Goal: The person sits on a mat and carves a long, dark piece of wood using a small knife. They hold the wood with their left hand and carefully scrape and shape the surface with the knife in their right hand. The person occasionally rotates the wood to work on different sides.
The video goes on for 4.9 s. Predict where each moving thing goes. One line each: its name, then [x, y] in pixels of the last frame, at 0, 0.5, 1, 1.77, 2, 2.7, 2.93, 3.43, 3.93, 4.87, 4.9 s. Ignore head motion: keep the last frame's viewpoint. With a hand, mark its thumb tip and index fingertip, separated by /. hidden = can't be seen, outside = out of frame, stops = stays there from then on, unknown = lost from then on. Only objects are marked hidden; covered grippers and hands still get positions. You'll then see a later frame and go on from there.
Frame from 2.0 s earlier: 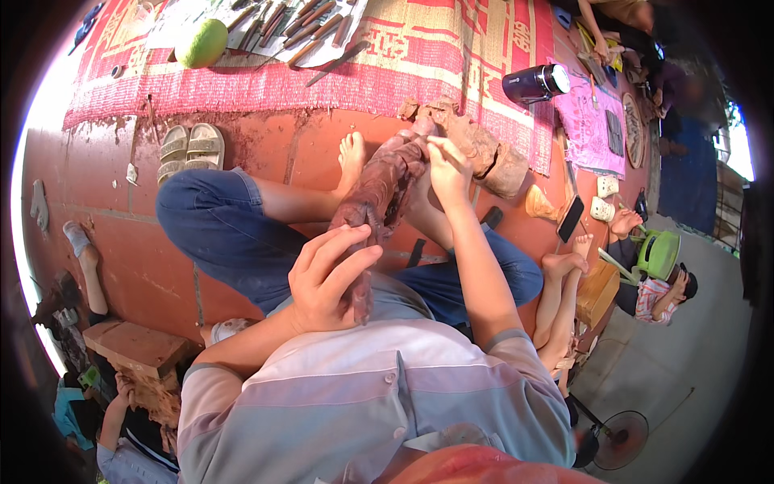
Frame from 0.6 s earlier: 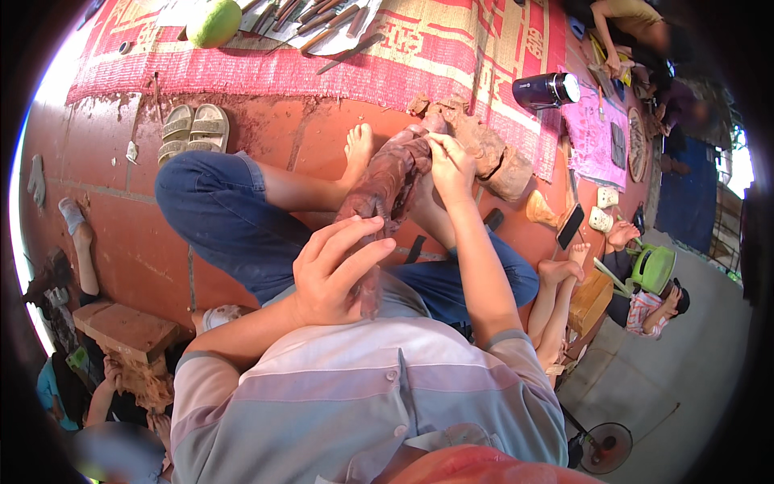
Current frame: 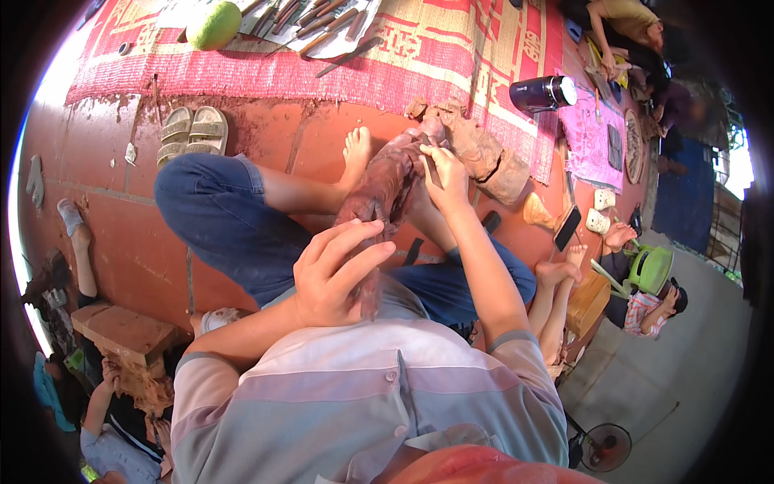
long dark wood carving: [380, 194] [376, 194] [380, 194] [406, 235] [399, 233] [398, 240] [407, 238] [412, 231] [391, 190] [411, 209] [409, 209]
small carving knife: [432, 168] [437, 155] [429, 146] [473, 206] [477, 214] [443, 183] [552, 158] [495, 191] [491, 252] [455, 200] [454, 201]
left hand: [375, 269]/[385, 244] [369, 269]/[387, 245] [369, 270]/[385, 243] [357, 235]/[373, 212] [353, 221]/[368, 199] [375, 227]/[364, 203] [370, 230]/[361, 209] [362, 257]/[352, 237] [377, 281]/[391, 264] [349, 257]/[355, 230] [348, 255]/[354, 228]
right hand: [426, 156]/[425, 147] [428, 154]/[427, 146] [423, 147]/[422, 141] [479, 204]/[482, 200] [458, 234]/[460, 225] [444, 198]/[446, 180] [560, 160]/[550, 137] [500, 182]/[490, 159] [495, 233]/[498, 224] [448, 189]/[452, 182] [447, 189]/[451, 182]

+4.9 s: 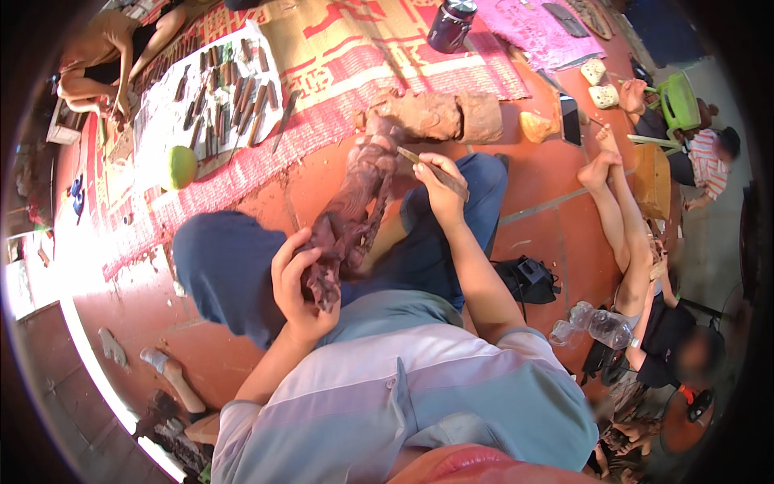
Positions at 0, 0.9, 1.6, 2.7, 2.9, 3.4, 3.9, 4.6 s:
small carving knife: [435, 173] [428, 167] [417, 164] [422, 160] [419, 167] [417, 170] [406, 169] [404, 162]
left hand: [329, 273]/[314, 250] [381, 315]/[375, 287] [380, 317]/[379, 291] [373, 312]/[376, 290] [377, 313]/[378, 288] [377, 318]/[377, 293] [380, 317]/[378, 294] [384, 312]/[381, 288]
right hand: [422, 167]/[422, 159] [421, 164]/[422, 157] [410, 160]/[410, 156] [412, 157]/[414, 153] [409, 160]/[411, 156] [408, 161]/[410, 159] [400, 165]/[400, 161] [397, 159]/[398, 154]

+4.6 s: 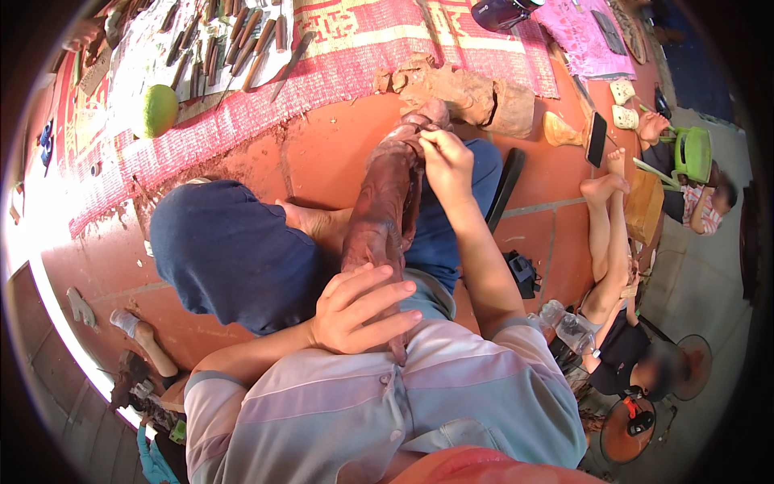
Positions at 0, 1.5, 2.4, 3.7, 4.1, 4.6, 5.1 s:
long dark wood carving: [382, 213] [374, 213] [383, 210] [393, 202] [398, 204] [392, 201] [388, 208]
small carving knife: [432, 144] [424, 137] [412, 132] [482, 140] [455, 134] [469, 140] [452, 124]
left hand: [410, 332]/[413, 310] [410, 323]/[417, 310] [409, 330]/[416, 306] [391, 328]/[398, 309] [395, 334]/[396, 309] [383, 328]/[389, 310] [388, 316]/[393, 301]
right hand: [424, 139]/[427, 134] [421, 134]/[422, 130] [415, 133]/[411, 127] [451, 127]/[455, 129] [431, 125]/[434, 120] [434, 123]/[435, 123] [422, 121]/[430, 122]

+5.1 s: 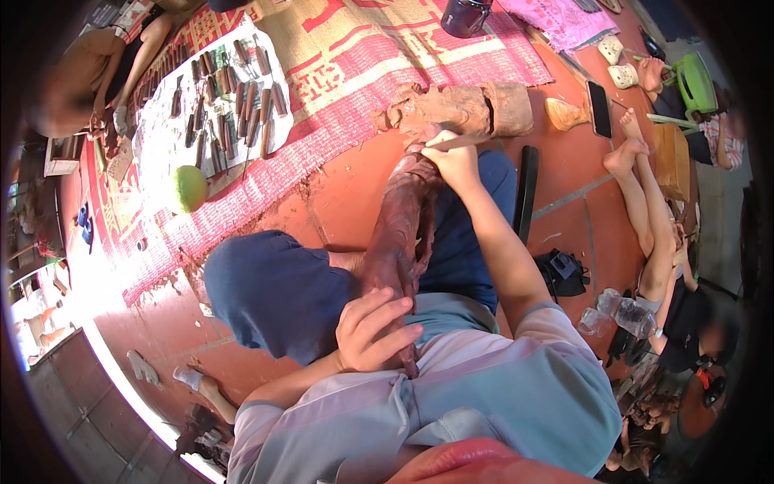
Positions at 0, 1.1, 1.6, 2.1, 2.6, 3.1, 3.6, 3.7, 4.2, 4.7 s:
small carving knife: [452, 143] [460, 134] [463, 147] [468, 136] [461, 137] [480, 133] [483, 130] [466, 132] stops
left hand: [417, 338]/[416, 323] [406, 348]/[411, 331] [412, 352]/[417, 334] [410, 348]/[419, 338] [413, 338]/[421, 324] [423, 329]/[428, 302] [425, 333]/[432, 305] [422, 334]/[427, 308] stops
right hand: [424, 149]/[432, 147] [426, 150]/[432, 146] [427, 155]/[433, 153] [431, 144]/[435, 142] [433, 145]/[439, 143] [441, 138]/[447, 138] [441, 136]/[446, 135] [429, 140]/[435, 139] [436, 141]/[442, 140] [430, 145]/[435, 143]

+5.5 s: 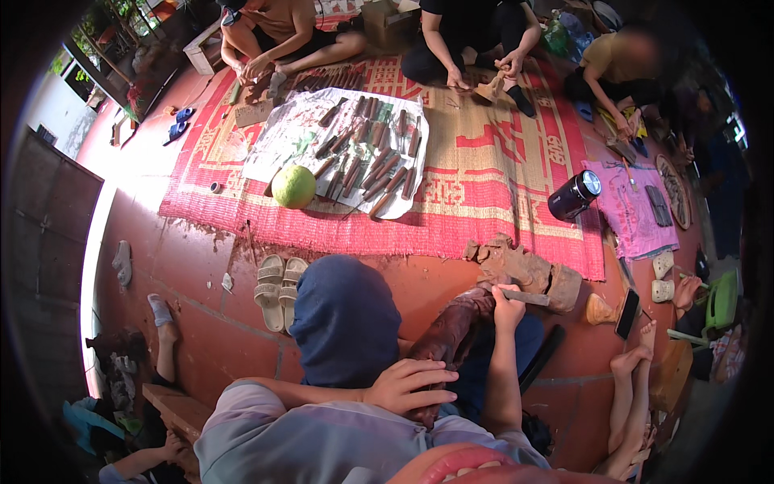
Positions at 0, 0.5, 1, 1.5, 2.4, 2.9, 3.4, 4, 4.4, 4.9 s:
long dark wood carving: [446, 334] [448, 333] [454, 333] [458, 337] [460, 332] [464, 335] [461, 333] [465, 330] [462, 334] [449, 333]
small carving knife: [525, 296] [520, 295] [509, 291] [514, 294] [509, 294] [520, 296] [526, 300] [522, 294] stops
left hand: [432, 410]/[449, 393] [429, 409]/[449, 392] [424, 405]/[443, 391] [422, 399]/[439, 392] [419, 402]/[438, 389] [423, 399]/[441, 387] [420, 397]/[439, 388] [420, 399]/[440, 388] [429, 401]/[440, 385] [425, 407]/[448, 387]

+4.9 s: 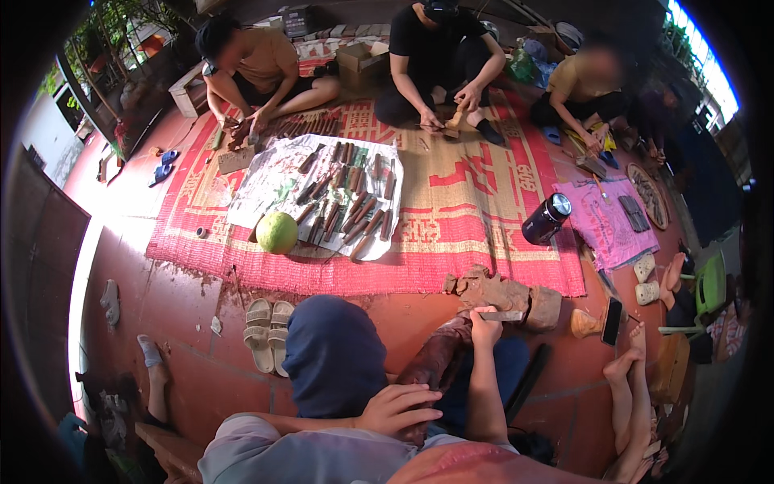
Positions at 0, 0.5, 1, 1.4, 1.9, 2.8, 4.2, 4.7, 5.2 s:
long dark wood carving: [433, 361] [440, 361] [444, 360] [446, 354] [456, 357] [445, 363] [444, 360] [452, 362] [451, 358]
small carving knife: [499, 316] [511, 320] [499, 314] [519, 326] [475, 268] [494, 317] [508, 327] [492, 316] [495, 312]
left hand: [417, 431]/[437, 410] [421, 430]/[441, 411] [415, 415]/[424, 409] [413, 414]/[426, 408] [412, 407]/[421, 403] [415, 410]/[422, 403] [415, 430]/[421, 416] [412, 416]/[422, 410] [410, 415]/[421, 411]
right hand: [474, 312]/[479, 313] [482, 314]/[487, 315] [472, 312]/[477, 312] [491, 314]/[494, 313] [444, 259]/[446, 257] [467, 310]/[469, 309] [478, 317]/[479, 321] [474, 314]/[477, 312] [471, 315]/[477, 315]

